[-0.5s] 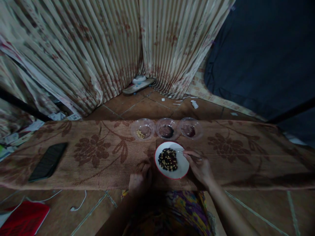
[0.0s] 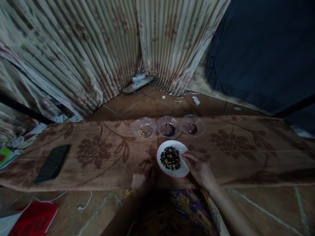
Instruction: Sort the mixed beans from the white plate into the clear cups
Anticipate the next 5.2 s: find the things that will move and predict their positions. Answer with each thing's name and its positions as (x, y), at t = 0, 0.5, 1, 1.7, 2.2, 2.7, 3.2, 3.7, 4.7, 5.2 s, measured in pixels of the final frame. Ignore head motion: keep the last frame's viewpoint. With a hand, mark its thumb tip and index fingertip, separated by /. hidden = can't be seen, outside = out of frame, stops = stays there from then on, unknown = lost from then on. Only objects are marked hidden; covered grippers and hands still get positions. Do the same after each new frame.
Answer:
metal tweezers: (185, 157) (178, 173) (196, 164) (182, 159) (189, 162) (195, 165) (191, 165) (192, 166) stops
right hand: (183, 158)/(180, 158) (177, 173)/(173, 172) (195, 164)/(190, 160) (179, 159)/(174, 158) (184, 163)/(181, 163) (192, 166)/(190, 165) (189, 165)/(187, 165) (189, 166)/(187, 166) stops

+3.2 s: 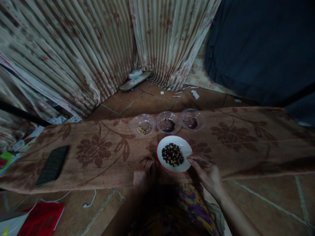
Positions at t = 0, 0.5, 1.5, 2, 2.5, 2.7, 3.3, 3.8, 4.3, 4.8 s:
metal tweezers: (192, 159) (193, 160) (194, 160) (194, 161) (196, 161) (196, 160) (198, 161) (198, 148) (159, 123) (199, 148)
right hand: (190, 160)/(188, 160) (190, 161)/(188, 161) (192, 161)/(189, 160) (192, 161)/(190, 160) (193, 161)/(191, 160) (194, 161)/(192, 159) (195, 161)/(192, 159) (194, 148)/(193, 148) (157, 124)/(155, 125) (196, 148)/(194, 148)

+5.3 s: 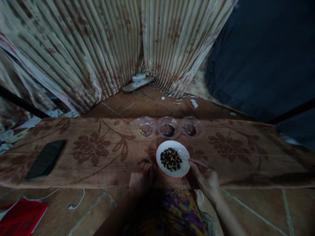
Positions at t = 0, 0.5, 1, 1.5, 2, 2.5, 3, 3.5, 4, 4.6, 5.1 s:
metal tweezers: (193, 163) (192, 163) (192, 164) (195, 161) (193, 163) (193, 164) (192, 164) (190, 155) (173, 134) (193, 160) (190, 160)
right hand: (191, 163)/(188, 161) (190, 163)/(187, 162) (190, 164)/(187, 163) (192, 160)/(189, 160) (190, 164)/(188, 163) (190, 165)/(188, 163) (190, 165)/(187, 163) (187, 155)/(184, 153) (171, 135)/(168, 135) (190, 161)/(188, 160) (188, 161)/(186, 159)

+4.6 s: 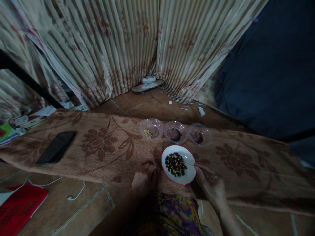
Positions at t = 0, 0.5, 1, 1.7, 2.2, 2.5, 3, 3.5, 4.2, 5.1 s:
metal tweezers: (199, 168) (196, 167) (196, 168) (194, 162) (180, 141) (203, 163) (196, 167) (194, 167) (197, 168) (209, 162)
right hand: (196, 168)/(194, 167) (194, 168)/(191, 166) (194, 168)/(191, 167) (192, 163)/(188, 161) (178, 141)/(175, 140) (199, 162)/(197, 160) (193, 166)/(190, 165) (191, 167)/(188, 165) (194, 167)/(192, 166) (201, 154)/(198, 153)

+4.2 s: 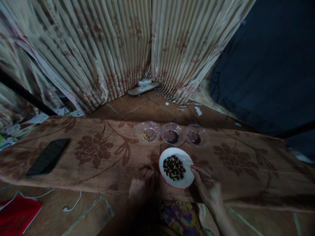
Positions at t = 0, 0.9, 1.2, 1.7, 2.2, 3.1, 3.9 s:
metal tweezers: (196, 170) (207, 164) (201, 148) (189, 164) (185, 166) (185, 166) (190, 164)
right hand: (193, 170)/(190, 169) (198, 156)/(196, 156) (195, 145)/(192, 144) (187, 164)/(184, 163) (182, 165)/(180, 164) (183, 166)/(180, 164) (186, 163)/(185, 162)

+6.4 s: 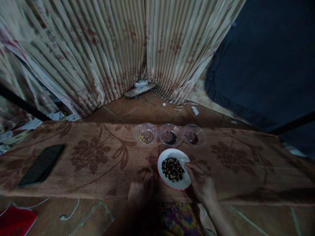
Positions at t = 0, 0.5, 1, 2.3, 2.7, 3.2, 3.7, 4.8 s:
right hand: (187, 168)/(185, 166) (184, 168)/(182, 167) (184, 170)/(183, 169) (188, 173)/(185, 170) (186, 173)/(183, 169) (184, 171)/(182, 169) (184, 171)/(182, 169) (192, 164)/(190, 162)

